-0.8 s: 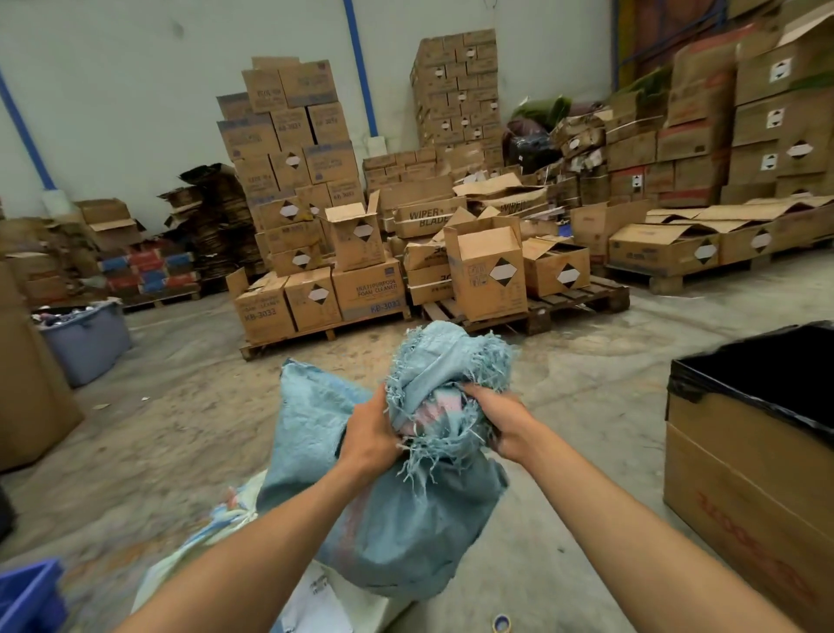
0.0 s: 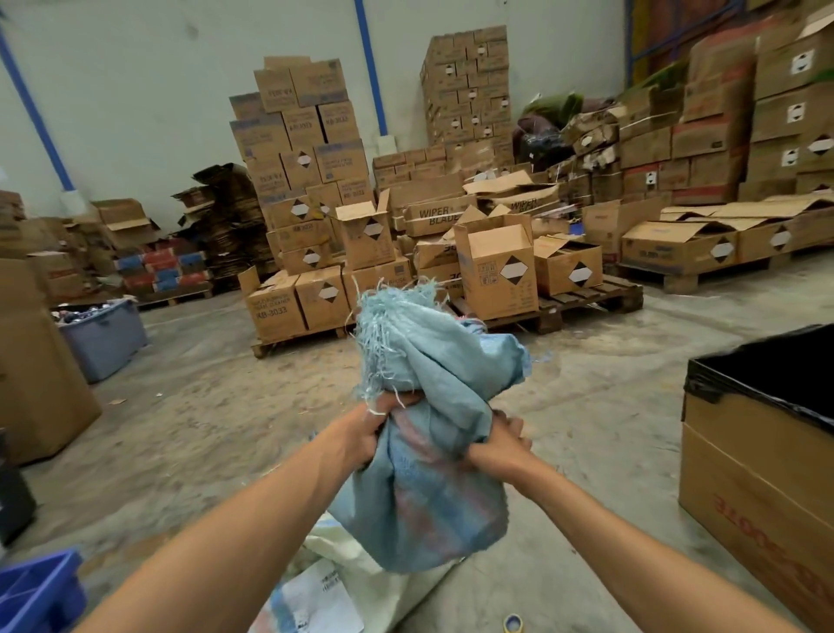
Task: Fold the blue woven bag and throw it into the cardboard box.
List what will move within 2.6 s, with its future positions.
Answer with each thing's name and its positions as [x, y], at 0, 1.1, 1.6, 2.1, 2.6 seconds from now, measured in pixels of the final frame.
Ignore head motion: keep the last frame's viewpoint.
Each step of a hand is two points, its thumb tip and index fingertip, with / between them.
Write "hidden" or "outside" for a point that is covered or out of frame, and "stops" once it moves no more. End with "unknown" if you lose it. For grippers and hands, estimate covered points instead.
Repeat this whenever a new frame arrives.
blue woven bag: [430, 428] [491, 360] [569, 345] outside [828, 357]
left hand: [429, 399]/[434, 401] [478, 349]/[437, 346] [560, 350]/[557, 345] [740, 346]/[695, 342] [822, 423]/[811, 388]
right hand: [461, 455]/[462, 418] [527, 348]/[503, 363] [575, 339]/[544, 360] outside outside

